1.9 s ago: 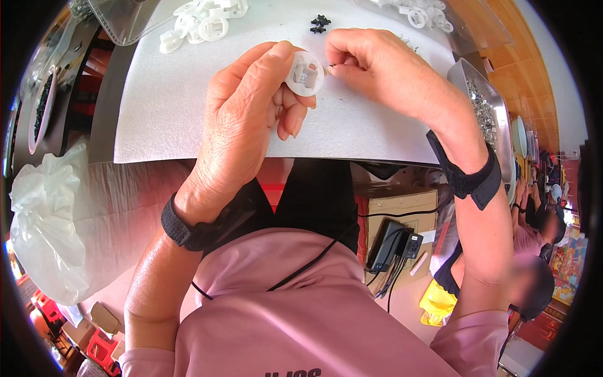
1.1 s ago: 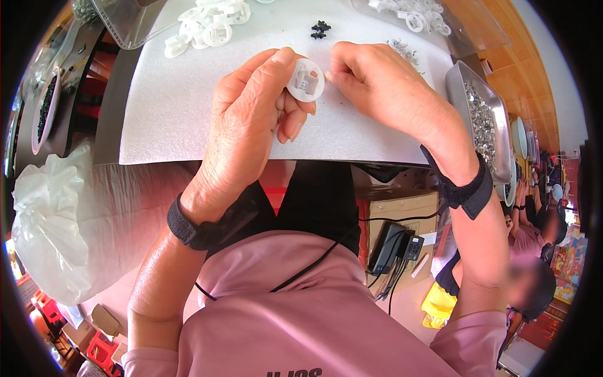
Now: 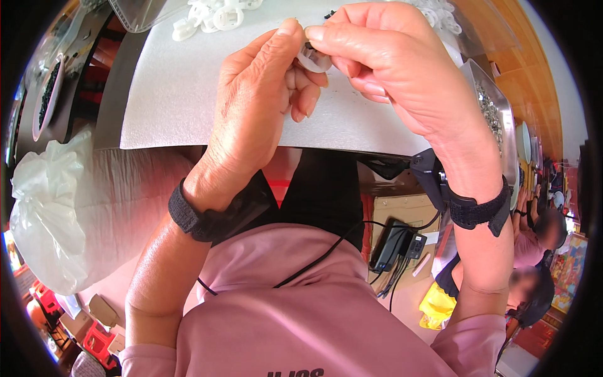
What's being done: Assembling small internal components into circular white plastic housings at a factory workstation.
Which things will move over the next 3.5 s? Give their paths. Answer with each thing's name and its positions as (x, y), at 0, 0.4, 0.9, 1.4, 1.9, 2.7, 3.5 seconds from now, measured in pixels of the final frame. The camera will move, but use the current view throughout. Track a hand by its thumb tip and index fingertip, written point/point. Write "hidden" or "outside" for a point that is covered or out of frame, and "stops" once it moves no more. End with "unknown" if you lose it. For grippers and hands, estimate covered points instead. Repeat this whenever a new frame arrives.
round white plastic housing: (315, 57) (313, 57) (305, 55) (302, 56) (310, 62) (310, 58) (314, 49)
small black plastic insert: (309, 45) (306, 50) (298, 48) (297, 50) (305, 51) (305, 49) (313, 46)
left hand: (291, 25)/(319, 63) (285, 21)/(318, 61) (278, 19)/(311, 56) (274, 20)/(306, 55) (288, 21)/(316, 68) (283, 18)/(318, 65) (280, 35)/(322, 64)
right hand: (319, 39)/(321, 60) (315, 32)/(314, 65) (298, 22)/(304, 64) (309, 39)/(335, 58) (314, 36)/(338, 63) (310, 33)/(309, 64) (326, 33)/(343, 66)

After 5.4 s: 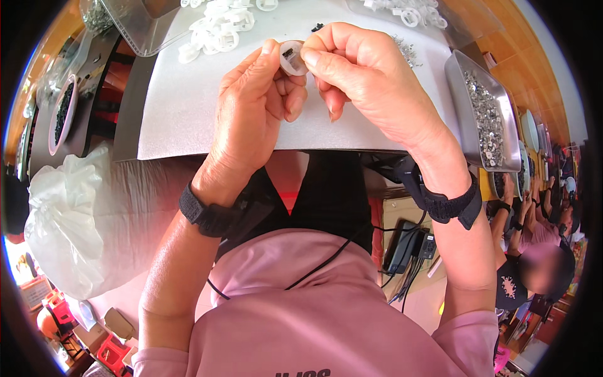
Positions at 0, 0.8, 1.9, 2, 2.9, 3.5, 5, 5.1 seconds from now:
round white plastic housing: (293, 57) (291, 61) (297, 70) (294, 69) (300, 70) (306, 77) (304, 72) (303, 73)
small black plastic insert: (288, 53) (285, 59) (294, 68) (289, 65) (296, 64) (299, 77) stops
left hand: (266, 43)/(305, 61) (269, 43)/(302, 67) (283, 49)/(306, 82) (277, 49)/(303, 80) (283, 49)/(313, 57) (289, 57)/(314, 68) (289, 56)/(308, 58) (291, 59)/(310, 61)
right hand: (306, 52)/(309, 73) (291, 51)/(298, 65) (300, 66)/(310, 88) (299, 63)/(307, 84) (301, 82)/(308, 67) (312, 85)/(319, 70) (303, 90)/(316, 69) (306, 90)/(317, 71)

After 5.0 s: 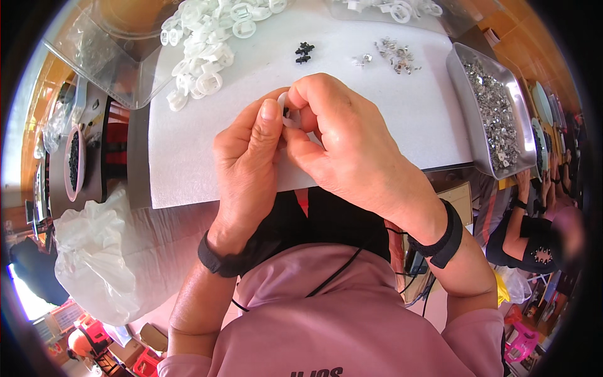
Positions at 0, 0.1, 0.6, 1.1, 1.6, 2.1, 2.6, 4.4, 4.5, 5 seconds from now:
round white plastic housing: (289, 110) (289, 111) (284, 111) (288, 113) (294, 111) (291, 118) (298, 119) hidden hidden hidden
small black plastic insert: (285, 111) (286, 112) (280, 112) (282, 114) (283, 115) (285, 117) (293, 122) hidden hidden hidden
left hand: (268, 100)/(293, 90) (271, 102)/(296, 92) (259, 100)/(295, 89) (268, 100)/(302, 94) (275, 98)/(309, 100) (264, 101)/(307, 98) (273, 105)/(309, 101) (284, 112)/(313, 106) (268, 101)/(300, 89) (262, 98)/(292, 83)
right hand: (293, 127)/(300, 107) (296, 127)/(302, 108) (294, 128)/(297, 114) (294, 121)/(302, 109) (302, 116)/(309, 108) (317, 129)/(322, 112) (301, 132)/(315, 109) (292, 13)/(289, 13) (294, 15)/(295, 18) (303, 121)/(277, 91)

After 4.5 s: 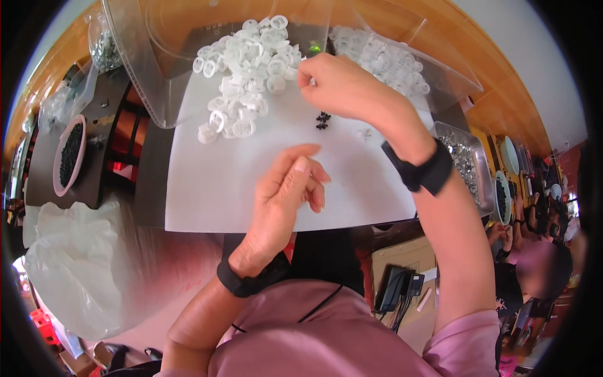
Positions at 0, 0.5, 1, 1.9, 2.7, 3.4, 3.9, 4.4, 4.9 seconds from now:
round white plastic housing: hidden (310, 159) (312, 164) (318, 168) (318, 164) (322, 163) (319, 164) (322, 168) (323, 173)
small metal contact: hidden hidden hidden hidden hidden hidden hidden (351, 150) (322, 172)
left hand: (300, 159)/(320, 151) (296, 155)/(316, 146) (289, 155)/(315, 153) (307, 164)/(319, 151) (309, 156)/(331, 169) (305, 158)/(322, 154) (301, 158)/(319, 155) (304, 161)/(323, 157) (310, 160)/(326, 163)
right hand: (320, 86)/(318, 87) (324, 179)/(308, 152) (324, 182)/(317, 148) (326, 186)/(325, 165) (334, 186)/(336, 172) (385, 123)/(379, 120) (377, 124)/(376, 128) (360, 149)/(365, 153) (332, 173)/(342, 176)

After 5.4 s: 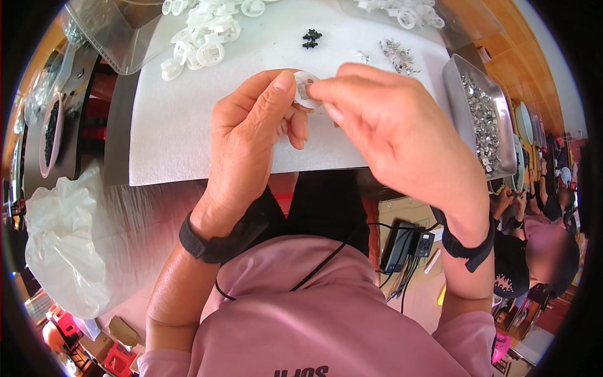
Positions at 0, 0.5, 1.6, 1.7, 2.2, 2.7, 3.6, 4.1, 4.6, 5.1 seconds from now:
round white plastic housing: (305, 90) (313, 94) (318, 97) (317, 98) (317, 96) (315, 98) (311, 93) (309, 97) (307, 99) (304, 97)
left hand: (284, 72)/(312, 85) (296, 77)/(315, 86) (307, 88)/(317, 91) (306, 89)/(317, 92) (302, 86)/(317, 86) (303, 92)/(316, 87) (290, 75)/(317, 87) (286, 82)/(318, 89) (283, 80)/(317, 89) (283, 77)/(312, 93)
right hand: (342, 108)/(326, 96) (342, 108)/(331, 95) (328, 107)/(331, 116) (329, 107)/(330, 113) (328, 105)/(334, 117) (324, 107)/(328, 120) (341, 26)/(339, 26) (336, 51)/(329, 46) (333, 53)/(329, 52) (315, 50)/(326, 47)

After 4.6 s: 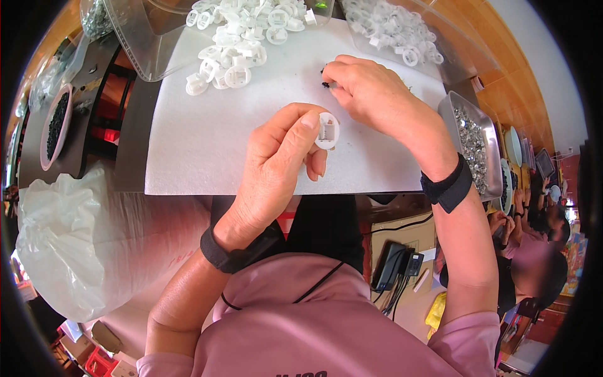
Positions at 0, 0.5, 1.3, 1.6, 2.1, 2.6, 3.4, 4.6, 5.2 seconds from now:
round white plastic housing: (326, 131) (324, 129) (313, 122) (310, 121) (307, 122) (309, 129) (312, 127) (304, 129) (305, 131)
small metal contact: (326, 133) (323, 131) (312, 124) (309, 123) (306, 125) (306, 132) (309, 129) (301, 132) (302, 134)
small black plastic insert: hidden hidden (337, 104) (336, 103) (337, 113) (338, 135) (328, 134) (319, 144) (314, 135)
left hand: (309, 113)/(334, 123) (309, 111)/(331, 126) (293, 106)/(323, 116) (285, 104)/(318, 112) (295, 117)/(309, 117) (293, 83)/(313, 136) (302, 83)/(307, 130) (292, 86)/(303, 129) (286, 92)/(301, 139)
right hand: (345, 87)/(341, 86) (329, 84)/(339, 81) (353, 93)/(345, 86) (342, 104)/(333, 95) (340, 92)/(340, 93) (319, 118)/(329, 119) (322, 113)/(335, 116) (309, 116)/(322, 126) (332, 127)/(334, 134)

